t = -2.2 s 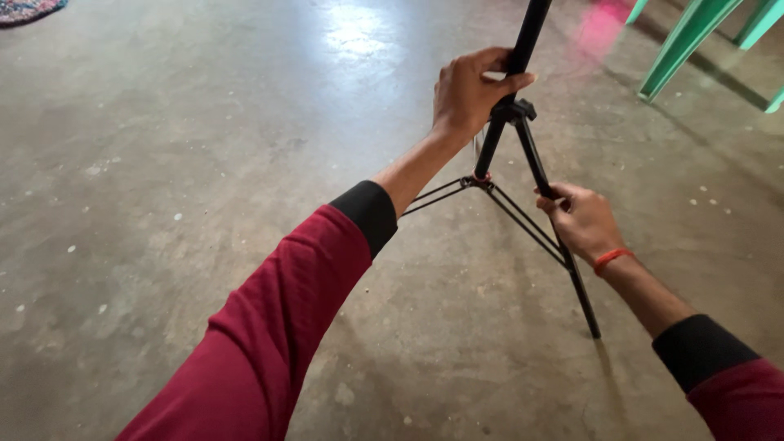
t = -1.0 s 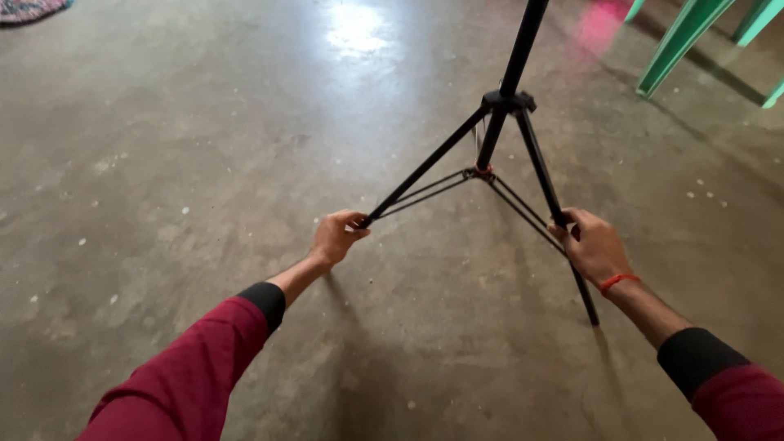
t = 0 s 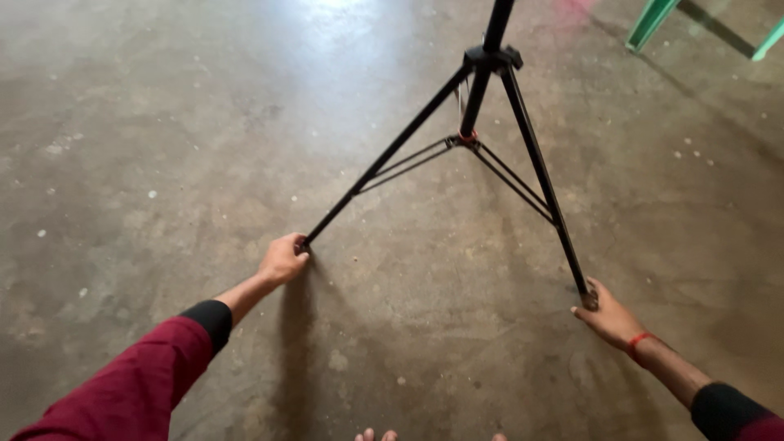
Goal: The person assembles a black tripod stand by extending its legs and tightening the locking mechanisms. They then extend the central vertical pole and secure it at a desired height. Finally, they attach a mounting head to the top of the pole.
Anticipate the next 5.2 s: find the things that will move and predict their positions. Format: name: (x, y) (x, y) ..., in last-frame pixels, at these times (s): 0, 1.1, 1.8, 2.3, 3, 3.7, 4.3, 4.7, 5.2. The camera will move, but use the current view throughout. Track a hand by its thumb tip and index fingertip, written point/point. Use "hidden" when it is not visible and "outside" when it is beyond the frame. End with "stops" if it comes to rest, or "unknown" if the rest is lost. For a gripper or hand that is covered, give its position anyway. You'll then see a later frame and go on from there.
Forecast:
black tripod stand: (488, 61) outside outside outside outside outside outside hidden hidden
left hand: (308, 253)/(305, 236) (518, 147)/(507, 36) (527, 96)/outside unknown
right hand: (574, 308)/(590, 276) (495, 123)/(529, 15) (519, 67)/outside outside (467, 236)/(485, 192) (490, 126)/(517, 74) outside unknown

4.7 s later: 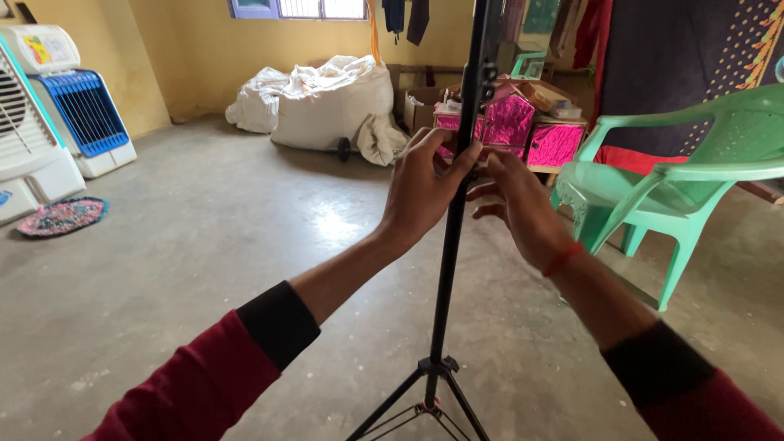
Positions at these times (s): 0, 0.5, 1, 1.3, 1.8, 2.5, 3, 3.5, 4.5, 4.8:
black tripod stand: (454, 227) (470, 182) (470, 189) (470, 188) (482, 194) (484, 206) (480, 206) (479, 207) (481, 205) (481, 216)
left hand: (477, 149)/(464, 142) (483, 113)/(469, 124) (483, 116)/(471, 123) (478, 125)/(475, 130) (481, 142)/(488, 141) (484, 153)/(488, 154) (479, 157)/(484, 156) (484, 167)/(474, 152) (491, 181)/(483, 163) (489, 180)/(482, 170)
right hand: (494, 158)/(474, 159) (486, 132)/(467, 148) (495, 135)/(478, 151) (490, 160)/(485, 169) (493, 190)/(494, 181) (491, 170)/(489, 165) (502, 166)/(494, 156) (498, 177)/(495, 174) (503, 149)/(495, 139) (481, 152)/(481, 147)

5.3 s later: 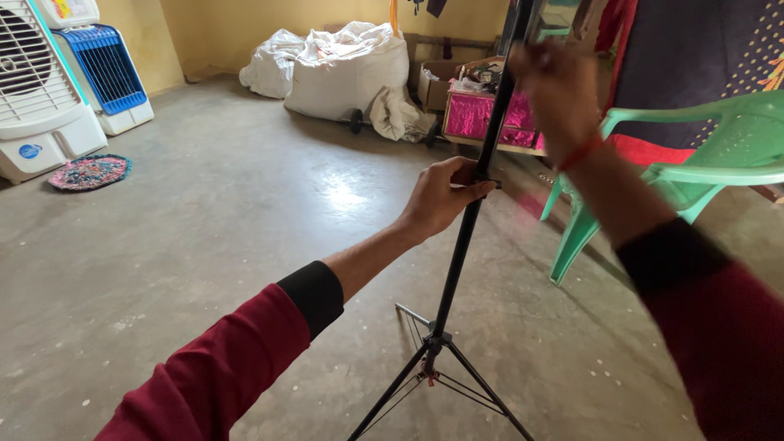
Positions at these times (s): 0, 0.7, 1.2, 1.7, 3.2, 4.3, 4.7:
black tripod stand: (469, 220) (467, 222) (486, 153) (480, 165) (475, 216) stops
left hand: (490, 187)/(482, 170) (487, 188)/(478, 178) (483, 190)/(479, 181) (483, 194)/(475, 186) (492, 194)/(484, 189) stops
right hand: (515, 62)/(511, 61) (481, 151)/(484, 145) (475, 163)/(476, 162) (482, 127)/(483, 121) (509, 53)/(512, 52) (488, 112)/(490, 113) (488, 126)/(491, 125)

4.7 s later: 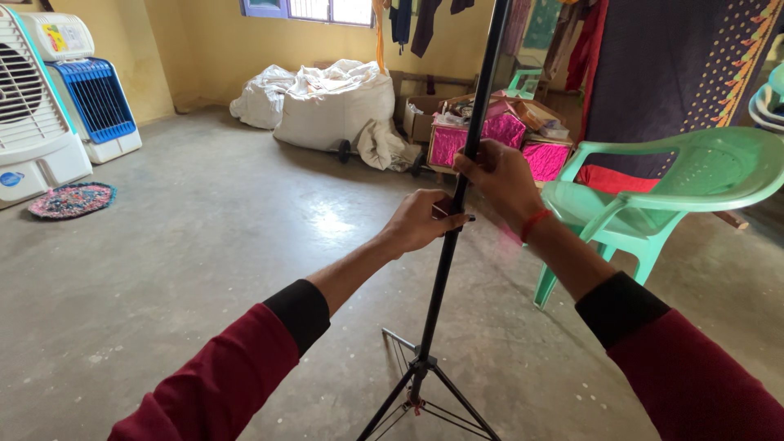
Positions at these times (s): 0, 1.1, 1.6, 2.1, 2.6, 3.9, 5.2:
black tripod stand: (451, 239) (448, 242) (447, 243) (448, 247) (450, 243) (444, 210) hidden
left hand: (468, 221)/(457, 215) (459, 206)/(452, 196) (460, 207)/(454, 199) (459, 209)/(455, 199) (458, 206)/(457, 195) (455, 193)/(456, 181) outside
right hand: (458, 159)/(462, 158) (471, 207)/(467, 213) (462, 235)/(467, 236) (467, 214)/(467, 227) (467, 237)/(473, 216) (470, 202)/(466, 208) outside

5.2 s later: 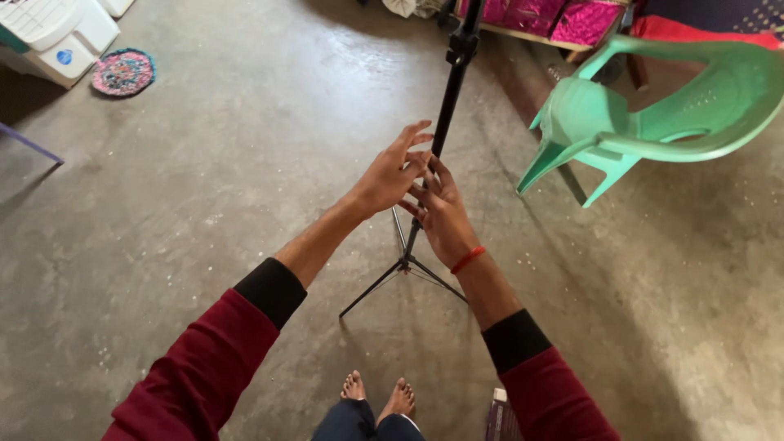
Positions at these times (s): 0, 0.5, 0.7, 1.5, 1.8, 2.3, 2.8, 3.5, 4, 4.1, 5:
left hand: (428, 155)/(430, 120) (425, 80)/(432, 52) (443, 42)/(451, 5) outside unknown
right hand: (419, 183)/(430, 153) (416, 139)/(431, 106) (427, 107)/(449, 75) outside unknown

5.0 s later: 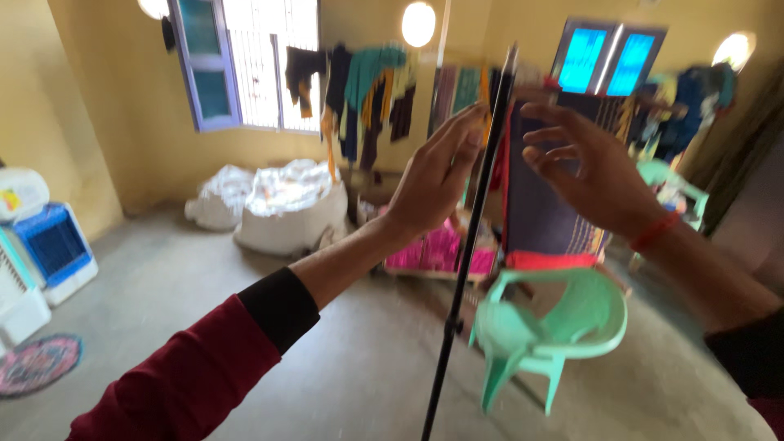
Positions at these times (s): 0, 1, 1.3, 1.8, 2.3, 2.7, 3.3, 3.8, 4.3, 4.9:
black tripod stand: (456, 306) (456, 306) (456, 306) (456, 306) (456, 306) (456, 306) (456, 306) (456, 306) (387, 314) (397, 317)
left hand: (480, 137)/(484, 102) (380, 431)/(388, 412) outside outside outside outside (415, 404)/(420, 387) (435, 329)/(440, 305) (437, 332)/(441, 319) (444, 337)/(446, 328)
right hand: (527, 157)/(526, 111) outside/(456, 436) outside outside outside outside (468, 411)/(463, 382) (463, 339)/(449, 354) (454, 340)/(458, 366) (447, 358)/(451, 357)

